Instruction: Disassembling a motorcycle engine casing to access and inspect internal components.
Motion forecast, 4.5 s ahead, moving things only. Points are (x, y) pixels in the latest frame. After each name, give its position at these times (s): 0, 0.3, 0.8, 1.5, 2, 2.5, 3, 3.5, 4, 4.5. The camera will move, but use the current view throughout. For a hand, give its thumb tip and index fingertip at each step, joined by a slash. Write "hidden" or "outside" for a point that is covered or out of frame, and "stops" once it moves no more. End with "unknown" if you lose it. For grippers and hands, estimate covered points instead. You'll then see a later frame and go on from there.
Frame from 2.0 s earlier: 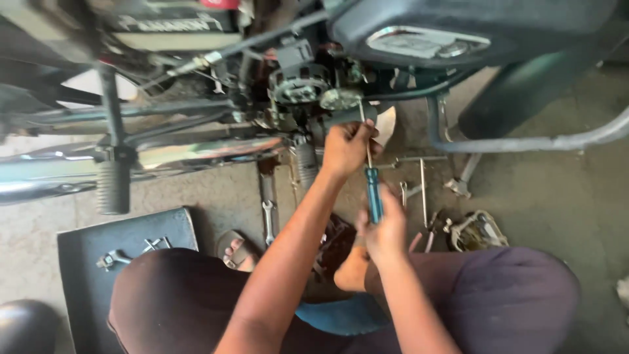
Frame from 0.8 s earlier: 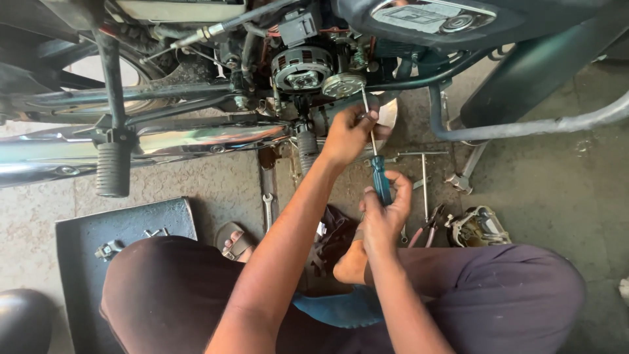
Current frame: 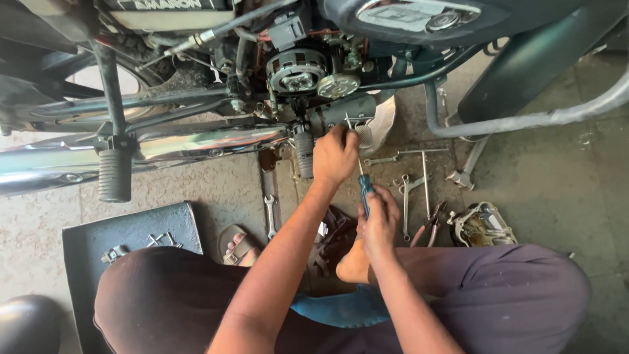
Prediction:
blue-handled screwdriver: (361, 170) (357, 156) (355, 153) (355, 152) (354, 156) (354, 156) (357, 169) (351, 148) stops
left hand: (352, 130)/(350, 136) (352, 129)/(349, 135) (349, 126)/(348, 135) (352, 127)/(359, 139) (353, 129)/(357, 140) (355, 139)/(355, 147) (355, 135)/(350, 147) (350, 113)/(346, 127) stops
right hand: (371, 193)/(366, 188) (369, 180)/(362, 177) (357, 177)/(356, 171) (360, 163)/(348, 174) (365, 164)/(350, 178) (368, 166)/(351, 178) (366, 185)/(360, 178) (360, 165)/(356, 148) (356, 166)/(358, 146) (352, 163)/(358, 144)

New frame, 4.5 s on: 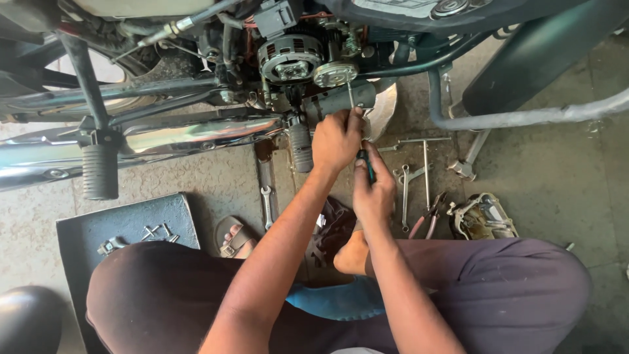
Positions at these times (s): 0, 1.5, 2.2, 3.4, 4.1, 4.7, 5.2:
blue-handled screwdriver: (360, 143) (357, 139) (360, 148) (376, 153) (376, 153) (372, 149) (374, 147)
left hand: (358, 108)/(358, 124) (348, 117)/(363, 141) (363, 122)/(365, 135) (382, 124)/(381, 134) (375, 118)/(381, 134) (364, 113)/(377, 126) (369, 83)/(368, 96)
right hand: (360, 162)/(367, 142) (359, 155)/(361, 152) (371, 181)/(374, 168) (374, 146)/(368, 152) (375, 138)/(367, 146) (374, 133)/(364, 144) (366, 138)/(370, 144)

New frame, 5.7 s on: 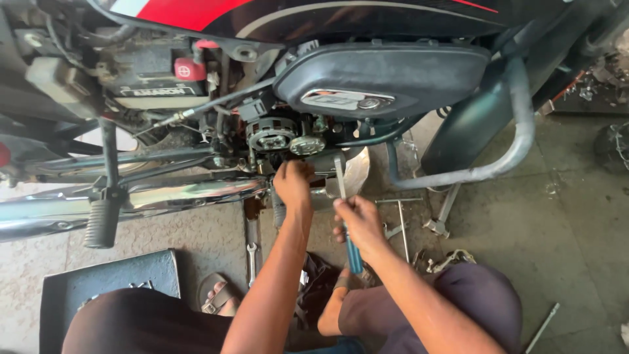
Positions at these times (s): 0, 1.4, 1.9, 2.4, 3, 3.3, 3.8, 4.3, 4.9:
blue-handled screwdriver: (346, 212) (325, 197) (328, 198) (329, 196) (324, 213) (321, 204) (316, 202) (310, 206) (309, 206)
left hand: (294, 165)/(303, 165) (322, 153)/(329, 167) (322, 152)/(332, 167) (318, 149)/(329, 162) (285, 156)/(295, 158) (271, 162)/(282, 168) (303, 160)/(304, 162) (307, 163)/(308, 175) (304, 159)/(313, 174)
right hand: (337, 203)/(338, 210) (328, 180)/(321, 185) (328, 176)/(319, 186) (327, 175)/(317, 186) (312, 195)/(315, 200) (312, 185)/(311, 191) (309, 181)/(306, 187) (306, 183)/(302, 188) (306, 184)/(300, 193)

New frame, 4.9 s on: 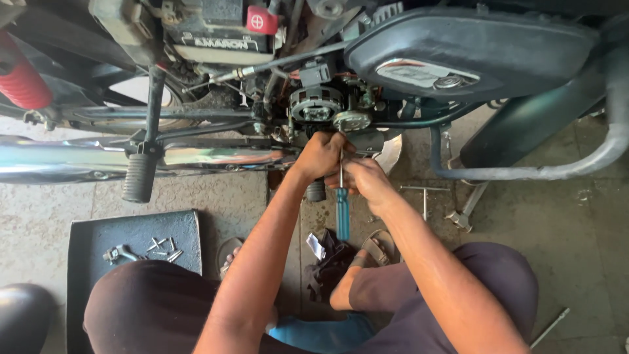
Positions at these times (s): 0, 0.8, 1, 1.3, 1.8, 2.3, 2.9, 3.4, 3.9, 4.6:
left hand: (343, 134)/(350, 150) (339, 116)/(341, 132) (339, 121)/(342, 131) (290, 128)/(304, 130) (323, 138)/(335, 132) (351, 142)/(341, 148) (348, 137)/(340, 147) (346, 142)/(338, 146) (344, 141)/(335, 148) (337, 132)/(332, 131)
right hand: (342, 160)/(334, 169) (333, 167)/(340, 172) (332, 171)/(340, 175) (345, 166)/(339, 175) (350, 162)/(339, 167) (343, 165)/(338, 170) (342, 167)/(334, 172) (338, 170)/(335, 172) (335, 170)/(334, 172) (333, 179)/(338, 179)

